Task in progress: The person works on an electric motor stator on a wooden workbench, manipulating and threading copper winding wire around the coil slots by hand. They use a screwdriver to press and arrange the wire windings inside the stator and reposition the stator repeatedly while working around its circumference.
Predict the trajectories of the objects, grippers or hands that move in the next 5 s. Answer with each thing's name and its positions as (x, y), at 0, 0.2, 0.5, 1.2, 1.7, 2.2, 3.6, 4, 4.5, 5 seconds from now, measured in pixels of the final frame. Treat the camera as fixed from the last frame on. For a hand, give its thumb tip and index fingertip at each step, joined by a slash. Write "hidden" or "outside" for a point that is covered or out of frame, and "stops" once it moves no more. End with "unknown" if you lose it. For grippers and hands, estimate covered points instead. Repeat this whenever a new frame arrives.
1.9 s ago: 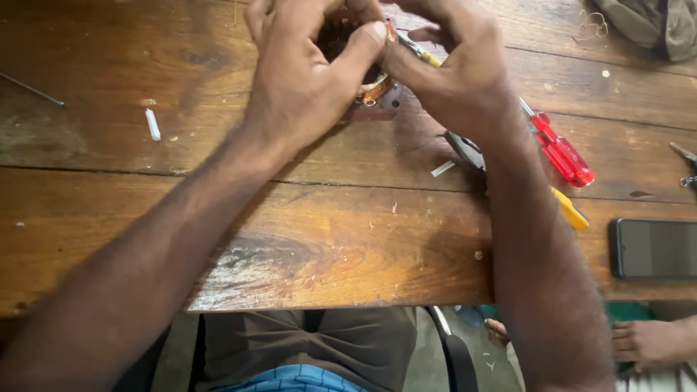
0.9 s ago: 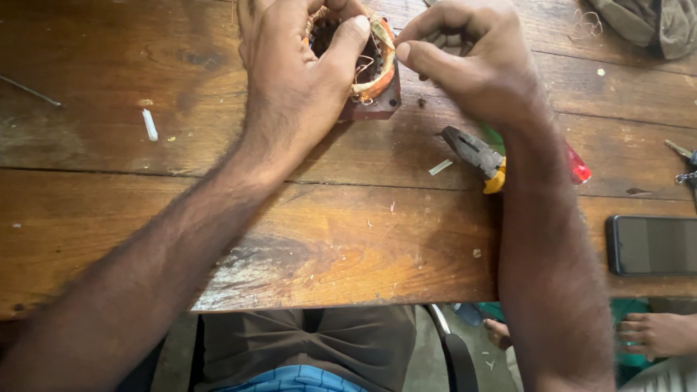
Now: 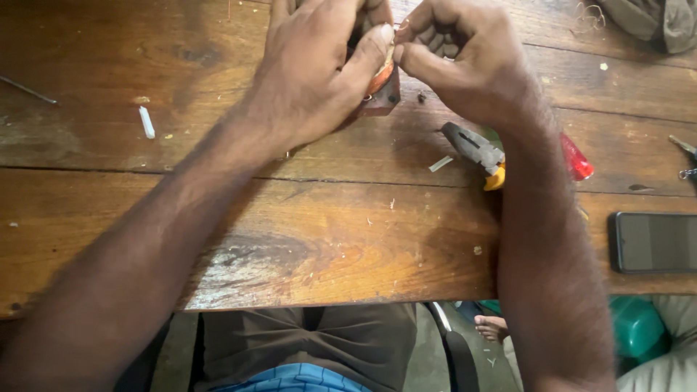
motor stator with copper windings: (357, 60) (355, 63) (356, 63) (357, 67) (350, 76) (349, 82) (351, 55) (352, 52) (349, 61) (346, 62)
left hand: (391, 25)/(376, 16) (373, 23)/(377, 39) (376, 36)/(376, 28) (392, 41)/(388, 41) (371, 55)/(374, 59) (370, 59)/(367, 68) outside outside (355, 104)/(339, 101) (355, 40)/(335, 47)
right hand: (407, 49)/(410, 48) (401, 49)/(406, 51) (405, 48)/(409, 54) (396, 61)/(407, 60) (389, 84)/(400, 87) (382, 84)/(415, 92) (399, 24)/outside outside outside (375, 47)/(383, 29)

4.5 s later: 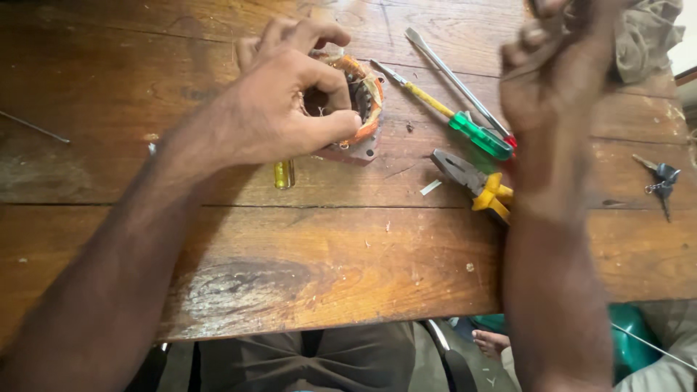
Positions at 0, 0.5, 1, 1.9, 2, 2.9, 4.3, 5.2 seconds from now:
left hand: (346, 140)/(332, 137) (345, 87)/(328, 92) (352, 78)/(337, 90) (337, 62)/(328, 75) (325, 72)/(326, 76) (363, 50)/(333, 82) (324, 123)/(325, 114) (321, 135)/(326, 120)
right hand: outside (363, 93)/(369, 78) (352, 150)/(362, 120) (330, 172)/(329, 154) (337, 168)/(333, 150) (311, 106)/(323, 93) (372, 48)/(360, 44) (467, 25)/(478, 20)

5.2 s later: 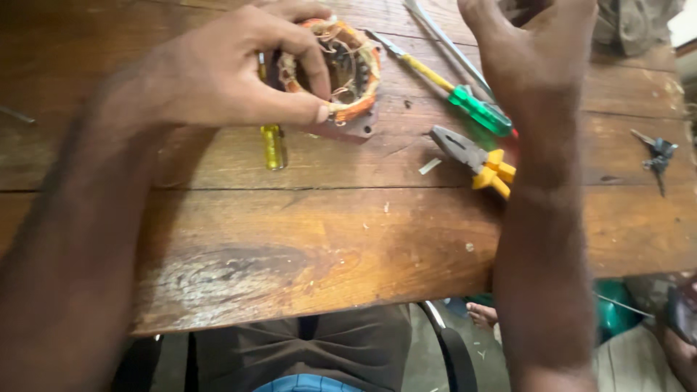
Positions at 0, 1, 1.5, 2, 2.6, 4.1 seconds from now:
motor stator with copper windings: (331, 76) (319, 63) (312, 70) (319, 72) (316, 74) (328, 76)
yellow tester screwdriver: (271, 133) (271, 133) (271, 133) (297, 148) (402, 88) (348, 156)
left hand: (306, 118)/(312, 102) (326, 87)/(294, 74) (321, 76)/(299, 72) (324, 76)/(300, 72) (318, 113)/(306, 88) (350, 152)/(332, 90)
right hand: outside (266, 173)/(261, 133) (294, 159)/(303, 140) (324, 177)/(334, 161) (442, 100)/(432, 65) (364, 178)/(335, 139)

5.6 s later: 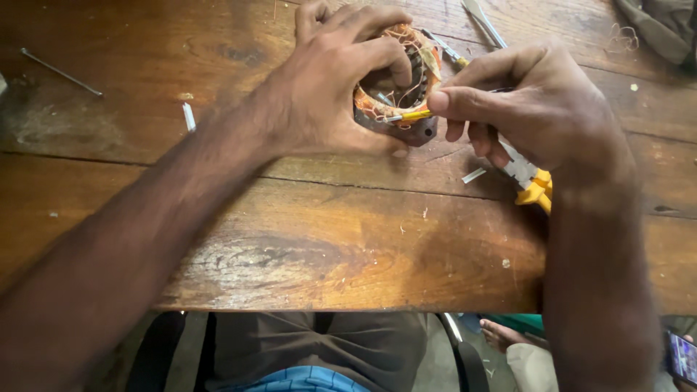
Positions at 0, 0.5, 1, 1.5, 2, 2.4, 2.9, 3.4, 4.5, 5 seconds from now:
motor stator with copper windings: (396, 82) (393, 86) (390, 100) (381, 83) (381, 94) (383, 94) (379, 96) (378, 96) stops
yellow tester screwdriver: (436, 110) (450, 103) (408, 94) (486, 42) (508, 49) (523, 55) (506, 45) (499, 46) (507, 40) (496, 34)
left hand: (396, 152)/(393, 85) (396, 160)/(394, 93) (385, 166)/(385, 97) (385, 131)/(371, 108) (383, 90)/(371, 102) (388, 114)/(373, 105) (368, 99)/(367, 96) (375, 94)/(363, 76) (367, 104)/(354, 111) (391, 109)/(366, 94)
right hand: (440, 99)/(443, 110) (448, 51)/(458, 74) (376, 35)/(419, 64) outside/(488, 26) (574, 9)/(511, 46) (578, 24)/(511, 49) (572, 3)/(513, 27) outside/(501, 50) outside/(510, 15) outside/(504, 18)

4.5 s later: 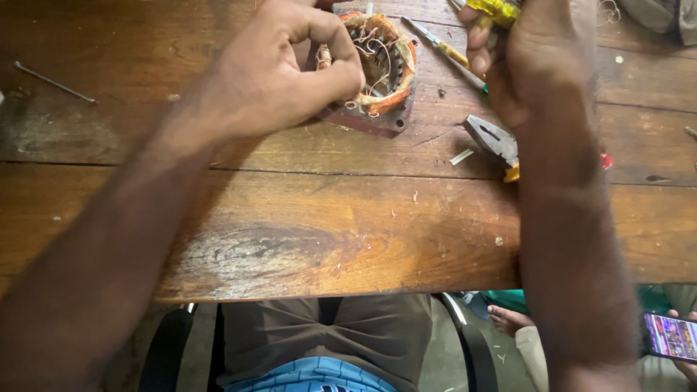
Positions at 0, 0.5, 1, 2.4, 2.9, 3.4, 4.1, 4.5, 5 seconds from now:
yellow tester screwdriver: (490, 8) (480, 4) (470, 9) (462, 11) (463, 10) (465, 10) (453, 16) (418, 50) (413, 55)
left hand: (360, 77)/(348, 86) (383, 79)/(358, 66) (374, 66)/(358, 65) (356, 100)/(370, 83) (375, 101)/(377, 62) (364, 47)/(365, 32) (372, 61)/(359, 56) (373, 35)/(364, 38) (336, 3)/(342, 13)
right hand: outside outside outside outside outside outside (413, 40)/(407, 40) (360, 81)/(378, 72) (353, 61)/(384, 57)

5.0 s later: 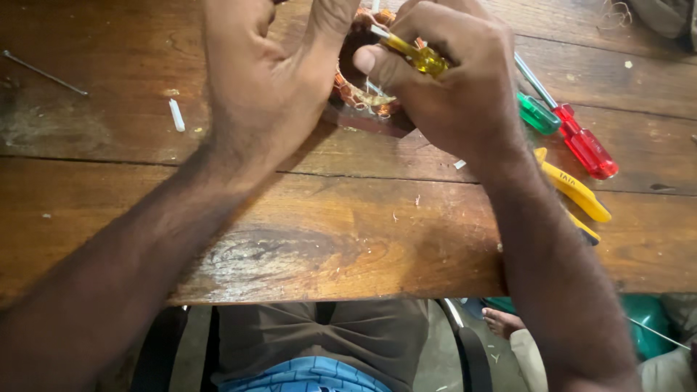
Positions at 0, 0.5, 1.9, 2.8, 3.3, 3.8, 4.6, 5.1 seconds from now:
yellow tester screwdriver: (423, 57) (439, 38) (444, 47) (437, 56) (421, 63) (431, 54) (415, 59) (429, 57)
left hand: (349, 4)/(353, 12) (381, 89)/(377, 68) (386, 131)/(382, 102) (402, 100)/(369, 110) (417, 127)/(362, 119) (401, 76)/(391, 90) (379, 70)/(371, 126) (387, 59)/(388, 66)
right hand: (362, 61)/(393, 58) (395, 49)/(402, 57) (400, 76)/(410, 72) (381, 108)/(396, 74) (367, 112)/(375, 57) (377, 74)/(389, 63) (378, 57)/(381, 68) (381, 60)/(376, 71)

